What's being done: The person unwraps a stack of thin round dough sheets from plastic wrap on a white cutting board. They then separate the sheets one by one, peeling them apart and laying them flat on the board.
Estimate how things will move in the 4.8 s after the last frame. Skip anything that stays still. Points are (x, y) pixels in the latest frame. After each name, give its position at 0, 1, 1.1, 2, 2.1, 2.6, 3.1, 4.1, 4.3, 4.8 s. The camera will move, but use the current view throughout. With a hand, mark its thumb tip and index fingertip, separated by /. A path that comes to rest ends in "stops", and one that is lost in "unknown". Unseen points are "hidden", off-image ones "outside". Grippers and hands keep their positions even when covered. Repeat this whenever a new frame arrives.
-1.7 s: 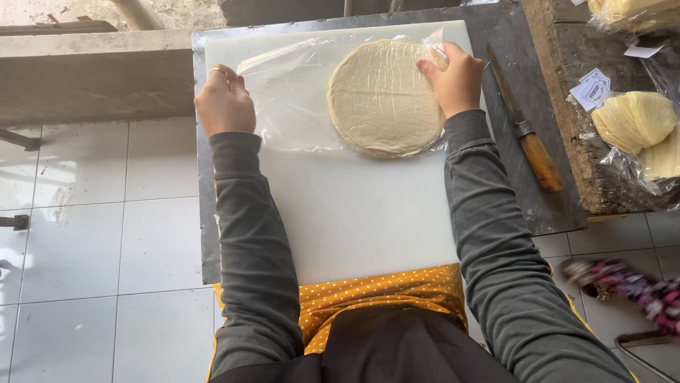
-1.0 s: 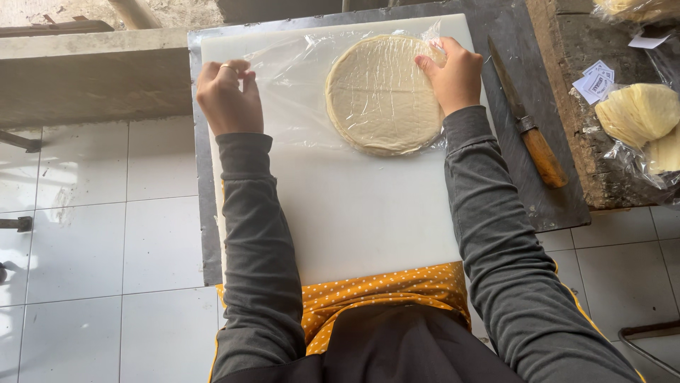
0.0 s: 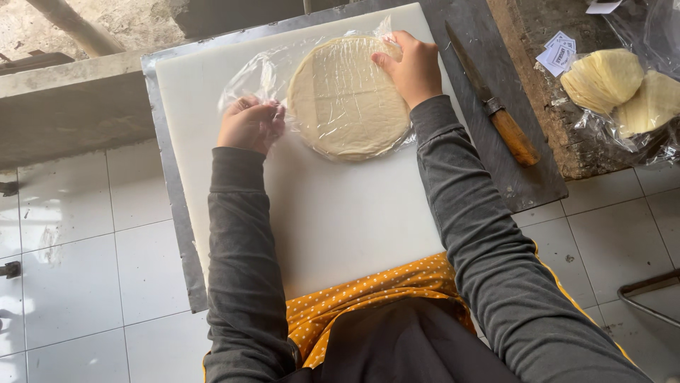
stack of round dough sheets: (348, 98) (350, 102) (351, 102) (354, 97) (351, 102) (339, 94) (345, 98) (299, 127) (341, 154) (345, 167)
clear plastic bag: (324, 90) (334, 96) (335, 97) (335, 98) (334, 100) (344, 105) (353, 110) (309, 114) (358, 143) (367, 170)
white printed paper label: hidden hidden hidden hidden hidden hidden hidden (282, 138) (335, 149) (348, 160)
left hand: (269, 106)/(257, 104) (299, 95)/(299, 108) (293, 92)/(297, 106) (286, 96)/(313, 104) (281, 88)/(309, 89) (398, 145)/(381, 101) (382, 166)/(340, 151) (290, 195)/(269, 186) (306, 188)/(286, 174) (425, 222)/(392, 197)
right hand: (372, 56)/(387, 38) (367, 57)/(383, 39) (368, 57)/(384, 41) (393, 26)/(388, 24) (408, 23)/(399, 11) (494, 106)/(482, 104) (391, 185)/(397, 159) (387, 54)/(367, 49) (424, 124)/(430, 132) (416, 220)/(408, 217)

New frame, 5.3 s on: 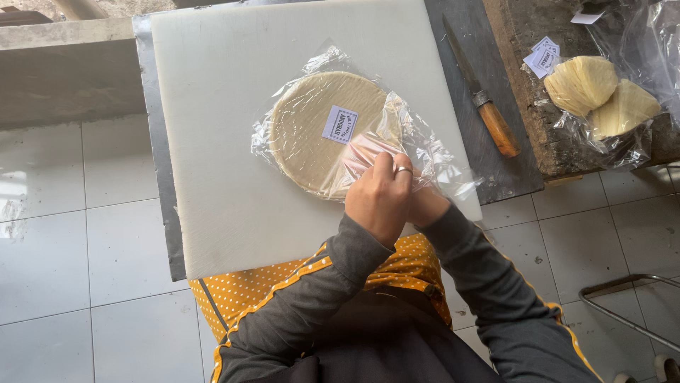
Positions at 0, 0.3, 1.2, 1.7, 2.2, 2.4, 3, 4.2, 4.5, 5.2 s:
stack of round dough sheets: (335, 135) (341, 138) (341, 142) (356, 146) (348, 107) (341, 89) (345, 88) (349, 88) (351, 90) (361, 94)
clear plastic bag: (361, 138) (358, 134) (356, 142) (385, 159) (372, 123) (361, 107) (363, 109) (368, 109) (364, 112) (374, 111)
white printed paper label: (340, 124) (340, 124) (354, 133) (361, 137) (360, 96) (350, 83) (354, 81) (358, 86) (359, 91) (365, 91)
left hand: (399, 179)/(399, 163) (417, 180)/(418, 166) (445, 216)/(456, 180) (293, 148)/(271, 147) (283, 95)/(294, 106) (323, 134)/(327, 128) (330, 145)/(328, 123) (340, 147)/(338, 144) (328, 136)/(324, 137) (296, 93)/(302, 111)
right hand: (372, 185)/(363, 159) (349, 175)/(341, 131) (309, 154)/(309, 107) (365, 224)/(354, 166) (353, 178)/(347, 120) (343, 160)/(333, 117) (352, 139)/(346, 106) (362, 130)/(358, 102) (366, 138)/(363, 107) (367, 135)/(351, 120)

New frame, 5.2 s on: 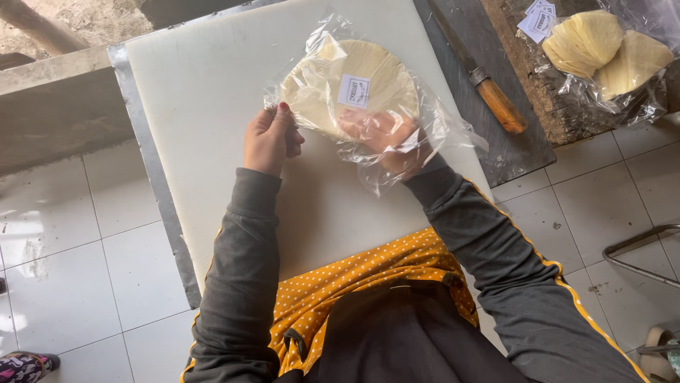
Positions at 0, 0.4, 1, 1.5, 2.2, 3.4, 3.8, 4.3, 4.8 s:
stack of round dough sheets: (351, 94) (345, 107) (585, 208) (444, 62) (367, 127) stops
clear plastic bag: (367, 109) (347, 115) (318, 121) (173, 90) (274, 133) (292, 137) (331, 161) (331, 101) (339, 118)
white printed paper label: (354, 90) (348, 102) (585, 229) (420, 52) (361, 120) stops
left hand: (282, 102)/(292, 118) (225, 94)/(237, 104) (171, 101)/(188, 107) (77, 171)/(80, 163) (387, 239)/(374, 225) (331, 147)/(331, 126) (326, 199)/(342, 168) (192, 133)/(191, 126) (249, 147)/(243, 145)
right hand: (362, 135)/(344, 123) (393, 131)/(394, 124) (559, 206)/(547, 177) (490, 93)/(489, 94) (371, 185)/(368, 152) (398, 174)/(387, 160) (358, 90)/(354, 57) (471, 21)/(483, 7) (329, 251)/(331, 212)

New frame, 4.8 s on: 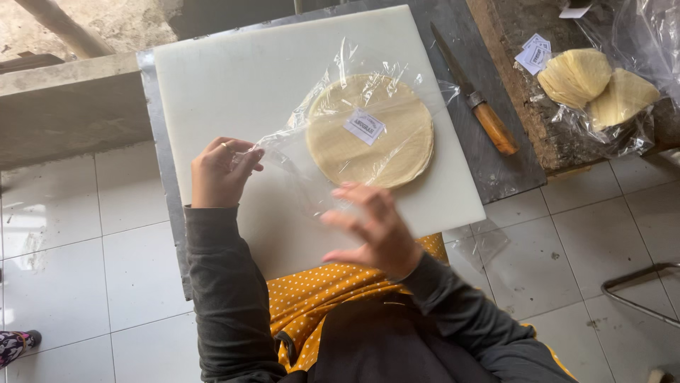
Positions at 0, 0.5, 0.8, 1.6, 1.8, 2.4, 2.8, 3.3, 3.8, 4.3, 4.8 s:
clear plastic bag: (345, 130) (338, 133) (353, 162) (352, 147) (346, 151) (348, 158) (347, 161) (380, 241) (375, 196) (366, 196) (360, 203)
left hand: (261, 150)/(255, 148) (228, 148)/(226, 145) (264, 264)/(266, 245) (273, 73)/(270, 75) (275, 80)/(257, 67) (315, 284)/(329, 244) (322, 277)/(319, 241) (330, 318)/(346, 284) (318, 202)/(317, 206) (313, 193)/(293, 200) (320, 214)/(308, 223)
right hand: (327, 251)/(331, 213) (349, 222)/(347, 219) (422, 245)/(421, 238) (419, 240)/(422, 220) (428, 240)/(431, 220) (433, 264)/(426, 212) (412, 234)/(402, 225) (455, 307)/(449, 288) (446, 194)/(457, 134) (427, 175)/(427, 161) (417, 200)/(436, 207)

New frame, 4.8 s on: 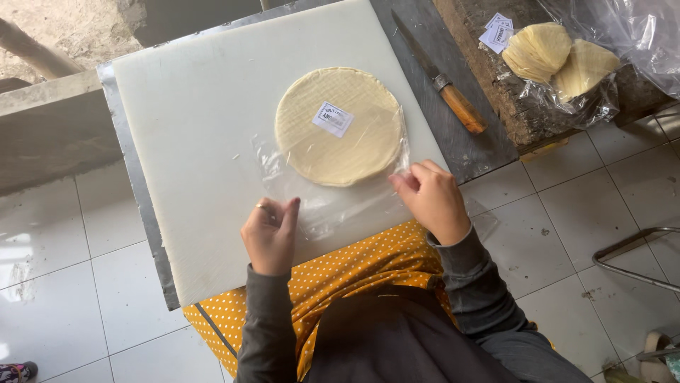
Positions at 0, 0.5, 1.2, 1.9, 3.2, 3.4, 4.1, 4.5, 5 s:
stack of round dough sheets: (339, 127) (339, 127) (339, 127) (339, 127) (273, 79) (268, 64) (260, 69) (262, 74) (257, 78)
clear plastic bag: (335, 186) (353, 191) (653, 8) hidden hidden hidden hidden hidden hidden
white printed paper label: (333, 119) (333, 119) (333, 119) (333, 119) (306, 66) (301, 56) (294, 253) (295, 258) (294, 264)
knife with wooden handle: (441, 82) (441, 82) (441, 82) (435, 82) (428, 71) stops
left hand: (295, 201)/(285, 210) (310, 230)/(262, 198) (297, 225)/(274, 213) (297, 205)/(276, 191) (264, 100)/(252, 78) (238, 91)/(232, 77) (215, 81)/(244, 68) (191, 75)/(228, 71) (206, 87)/(224, 79)
right hand: (392, 179)/(412, 184) (434, 193)/(422, 162) outside (433, 99)/(434, 71) (285, 76)/(285, 58) (294, 46)/(289, 53) (288, 130)/(274, 104) (321, 274)/(270, 251) (320, 276)/(268, 255)

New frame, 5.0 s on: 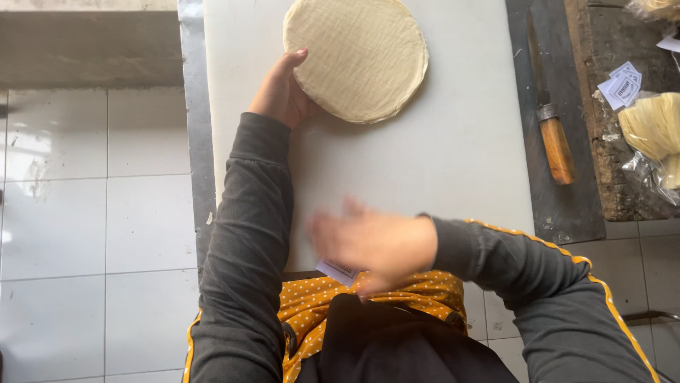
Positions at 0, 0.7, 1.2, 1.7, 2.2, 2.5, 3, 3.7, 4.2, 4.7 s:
stack of round dough sheets: (356, 57) (349, 57) (391, 41) (419, 62) (415, 68) (413, 69) (402, 67) (408, 68) (392, 84) (398, 89)
white printed paper label: (337, 271) (363, 285) stops
left hand: (302, 53)/(316, 45) (312, 77)/(310, 43) (356, 75)/(363, 66) (390, 106)/(387, 109) (386, 104)/(386, 104) (389, 102)/(386, 106) (376, 98)/(369, 94) (397, 115)/(397, 116) (366, 90)/(379, 75) (367, 87)/(385, 74)
right hand: (364, 296)/(316, 256) (401, 134)/(394, 90) (395, 112)/(394, 82) (392, 121)/(416, 97) (389, 109)/(406, 99) (404, 103)/(412, 100) (401, 100)/(401, 99) (408, 91)/(420, 77) (402, 84)/(426, 61) (429, 62)/(432, 71)

